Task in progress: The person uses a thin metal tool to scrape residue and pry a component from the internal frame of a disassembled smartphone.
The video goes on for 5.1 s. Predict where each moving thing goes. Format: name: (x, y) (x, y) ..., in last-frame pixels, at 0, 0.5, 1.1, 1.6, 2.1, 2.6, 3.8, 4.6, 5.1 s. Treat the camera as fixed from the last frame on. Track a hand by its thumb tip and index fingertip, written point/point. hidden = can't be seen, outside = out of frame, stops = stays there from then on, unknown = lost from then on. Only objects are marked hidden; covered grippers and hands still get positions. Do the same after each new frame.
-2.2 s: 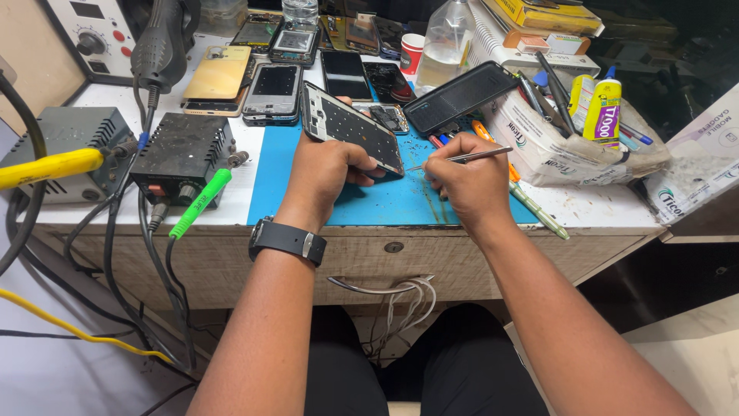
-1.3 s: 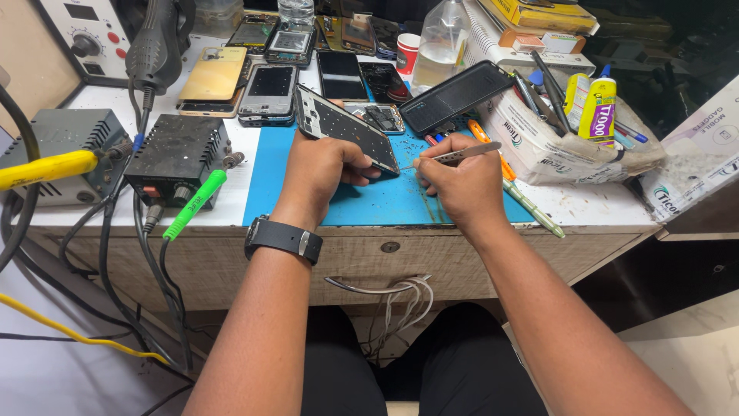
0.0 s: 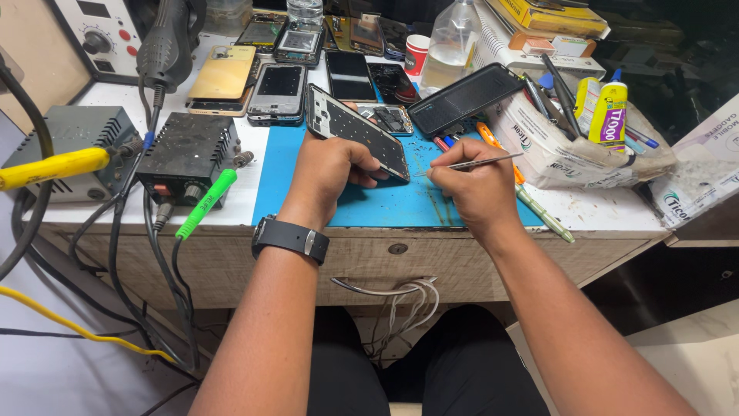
left hand: (370, 158)/(364, 120) (370, 157)/(371, 140) stops

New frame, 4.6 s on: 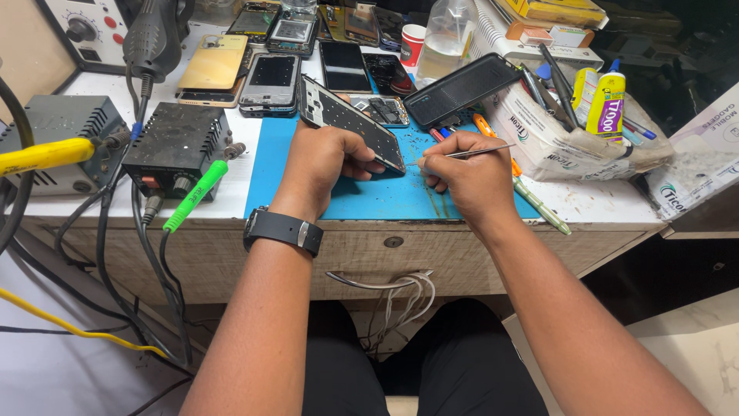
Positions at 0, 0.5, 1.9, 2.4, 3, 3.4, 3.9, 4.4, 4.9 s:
left hand: (367, 148)/(368, 138) (366, 149)/(368, 136) (366, 149)/(368, 136) (366, 150)/(367, 134) (367, 150)/(366, 132) (366, 149)/(367, 135) (366, 149)/(367, 130) (365, 148)/(359, 113) (366, 148)/(365, 127)

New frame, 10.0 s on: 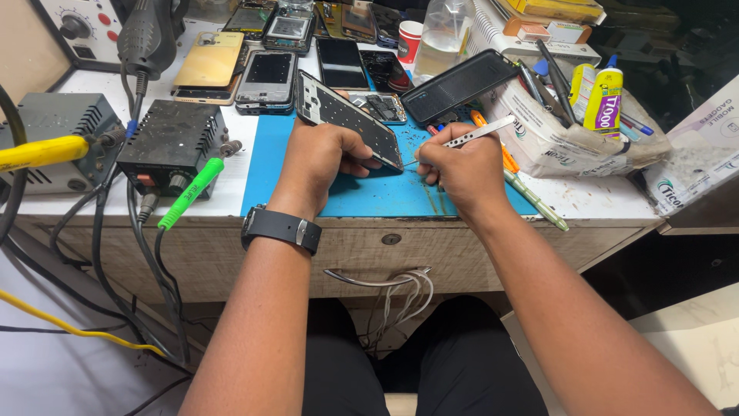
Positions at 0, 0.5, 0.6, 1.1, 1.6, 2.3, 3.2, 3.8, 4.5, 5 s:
black and white smartphone frame: (349, 119) (348, 119) (348, 119) (348, 121) (348, 121) (350, 130) (355, 133) (355, 127) (353, 116) (352, 116)
thin metal tweezers: (462, 140) (461, 141) (461, 141) (458, 144) (455, 142) (463, 145) (457, 148) (461, 146) (486, 143) (470, 143)
left hand: (362, 145)/(362, 127) (361, 145)/(357, 120) (362, 146)/(359, 122) (361, 146)/(360, 126) (363, 146)/(363, 127) (361, 155)/(351, 113) (368, 160)/(350, 108) (368, 154)/(351, 103) (357, 138)/(366, 124) (370, 128)/(372, 124)
right hand: (419, 150)/(426, 152) (418, 153)/(425, 155) (419, 154)/(427, 155) (418, 157)/(424, 158) (413, 150)/(419, 149) (418, 146)/(421, 146) (424, 142)/(418, 139) (428, 133)/(420, 137) (450, 122)/(440, 126) (429, 143)/(438, 144)

